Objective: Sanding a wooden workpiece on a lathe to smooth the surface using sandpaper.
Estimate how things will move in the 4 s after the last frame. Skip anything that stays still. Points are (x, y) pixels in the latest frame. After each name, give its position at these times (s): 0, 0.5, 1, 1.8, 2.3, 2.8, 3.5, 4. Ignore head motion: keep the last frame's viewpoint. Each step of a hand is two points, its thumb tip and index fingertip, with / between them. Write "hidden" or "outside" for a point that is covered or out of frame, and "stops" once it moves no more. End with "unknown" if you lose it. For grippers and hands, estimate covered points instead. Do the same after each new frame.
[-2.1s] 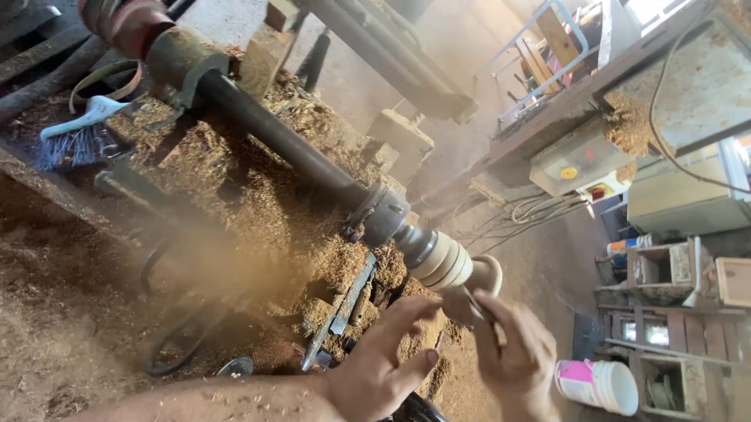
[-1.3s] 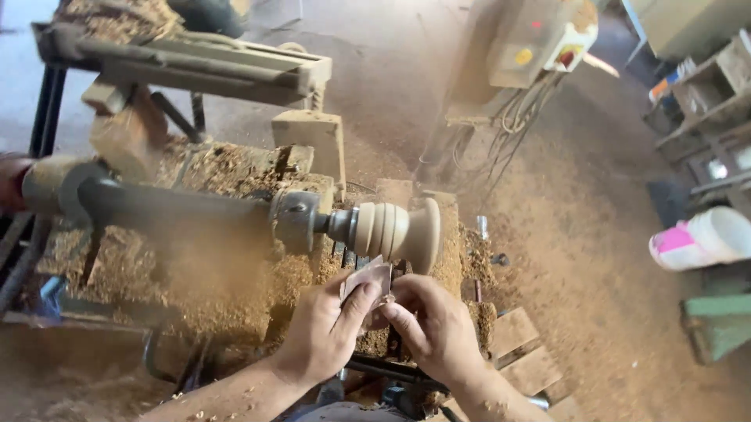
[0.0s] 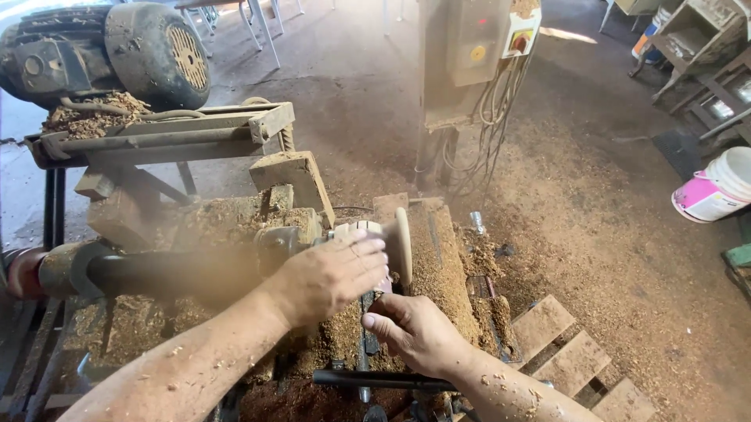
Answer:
folded brown sandpaper: (381, 279) (371, 252) (379, 264) (369, 254) (382, 256) (379, 264) stops
left hand: (361, 277)/(390, 271) (358, 265)/(382, 261) (361, 279)/(385, 269) (363, 279)/(378, 255) (372, 266)/(386, 246) (376, 263)/(391, 248) (368, 265)/(387, 238) (361, 272)/(379, 245)
right hand: (362, 321)/(385, 338) (363, 315)/(367, 297) (361, 320)/(357, 292) (361, 328)/(359, 287) (367, 319)/(369, 265) (372, 318)/(368, 268) (366, 317)/(366, 267) (361, 333)/(360, 277)

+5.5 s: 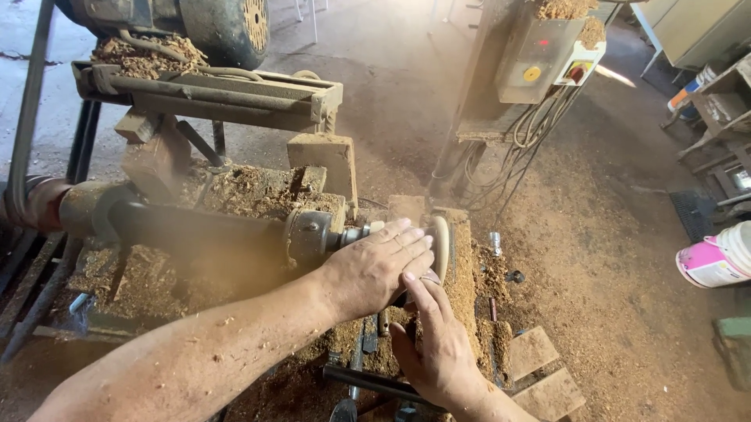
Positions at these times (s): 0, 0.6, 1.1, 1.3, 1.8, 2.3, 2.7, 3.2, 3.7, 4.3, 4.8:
folded brown sandpaper: (427, 275) (423, 277) (419, 277) (416, 277) (413, 266) (429, 275) (430, 277) (426, 279) (427, 341) (435, 249) (417, 256)
left hand: (408, 267)/(433, 253) (404, 271)/(431, 250) (398, 276)/(425, 256) (392, 277)/(421, 255) (392, 280)/(419, 255) (405, 274)/(433, 255) (406, 270)/(435, 253) (402, 272)/(432, 253) (411, 353)/(434, 341) (402, 369)/(410, 349) (400, 371)/(414, 333)
right hand: (396, 329)/(409, 276) (393, 328)/(406, 275) (392, 339)/(404, 284) (388, 345)/(397, 284) (386, 343)/(395, 285) (397, 337)/(407, 279) (393, 332)/(407, 277) (395, 336)/(402, 279) (427, 349)/(430, 315) (446, 249)/(450, 264) (429, 254)/(405, 247)

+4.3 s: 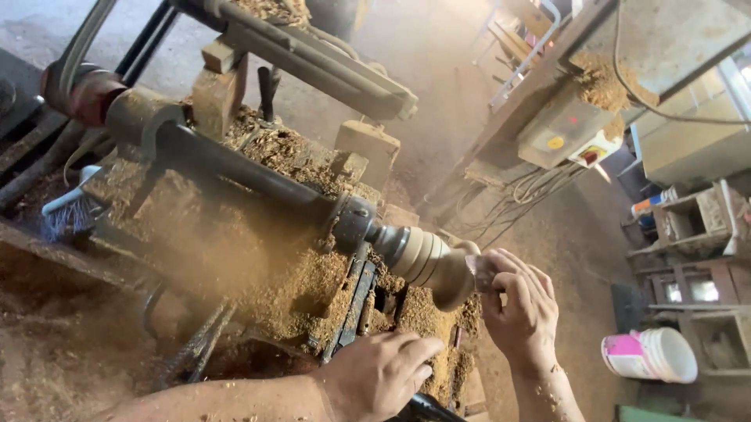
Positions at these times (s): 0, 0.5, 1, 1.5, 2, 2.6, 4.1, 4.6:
folded brown sandpaper: (480, 271) (465, 272) (480, 275) (455, 319) (461, 314) (488, 292) (473, 273) (476, 266)
left hand: (427, 370)/(440, 354) (429, 371)/(445, 340) (427, 375)/(440, 354) (429, 384)/(442, 359) (434, 392)/(449, 358) (436, 388)/(447, 356) (431, 384)/(443, 354) (428, 383)/(439, 362)
right hand: (490, 274)/(493, 288) (474, 273)/(458, 260) (487, 289)/(483, 264) (460, 320)/(447, 309) (462, 323)/(457, 328) (497, 310)/(492, 289) (482, 278)/(470, 263) (484, 279)/(476, 257)

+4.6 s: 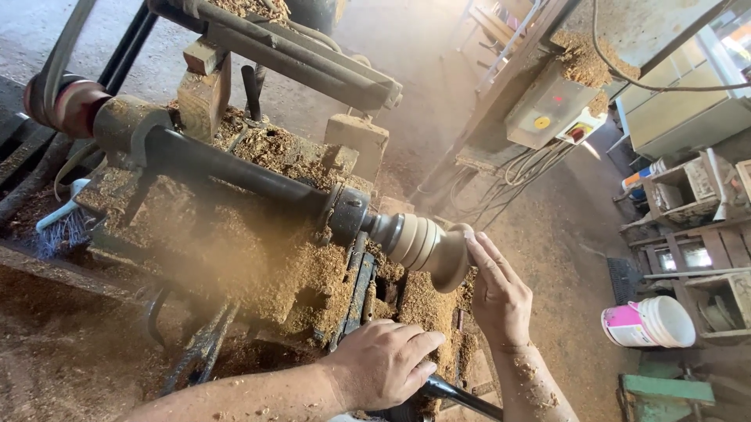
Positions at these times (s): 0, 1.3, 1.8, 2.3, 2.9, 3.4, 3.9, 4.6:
folded brown sandpaper: (471, 249) (464, 248) (475, 252) (462, 300) (461, 308) (475, 313) (440, 287) (446, 273)
left hand: (432, 363)/(442, 343) (435, 365)/(445, 341) (436, 364)/(447, 338) (435, 366)/(447, 343) (443, 370)/(452, 342) (450, 343)/(443, 309) (436, 288)/(435, 274) (416, 321)/(472, 309)
right hand: (479, 260)/(470, 240) (484, 259)/(466, 238) (476, 257)/(479, 229) (472, 287)/(458, 284) (465, 297)/(454, 280) (495, 302)/(484, 297) (449, 306)/(440, 332) (450, 306)/(441, 332)

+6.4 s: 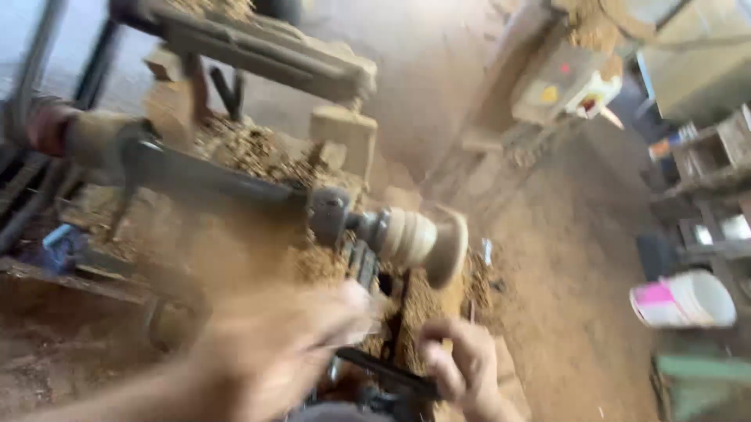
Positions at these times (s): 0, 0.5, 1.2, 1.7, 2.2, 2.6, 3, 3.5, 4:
folded brown sandpaper: hidden (421, 286) (444, 230) (439, 225) (438, 223) (433, 225) (433, 223) (429, 227) (425, 225)
left hand: (366, 343)/(375, 313) (420, 294)/(412, 293) (430, 226)/(429, 244) (428, 284)/(425, 273) (429, 288)/(438, 264) (410, 295)/(435, 270) (412, 291)/(437, 267) (408, 296)/(419, 272) (402, 294)/(425, 269)
right hand: (418, 359)/(412, 356) (431, 309)/(421, 309) (432, 240)/(440, 240) (435, 231)/(436, 224) (440, 226)/(438, 221) (437, 232)/(440, 235) (439, 233)/(445, 237) (436, 236)/(437, 233) (435, 230)/(436, 234)

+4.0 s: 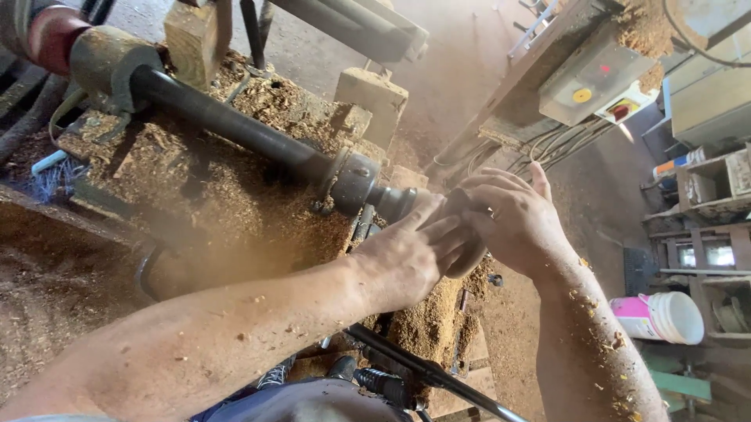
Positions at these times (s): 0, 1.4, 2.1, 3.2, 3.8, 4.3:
left hand: (421, 274)/(447, 251) (455, 245)/(462, 243) (460, 255)/(463, 245) (460, 249)/(449, 252) (459, 250)/(452, 252) (463, 246)/(455, 246)

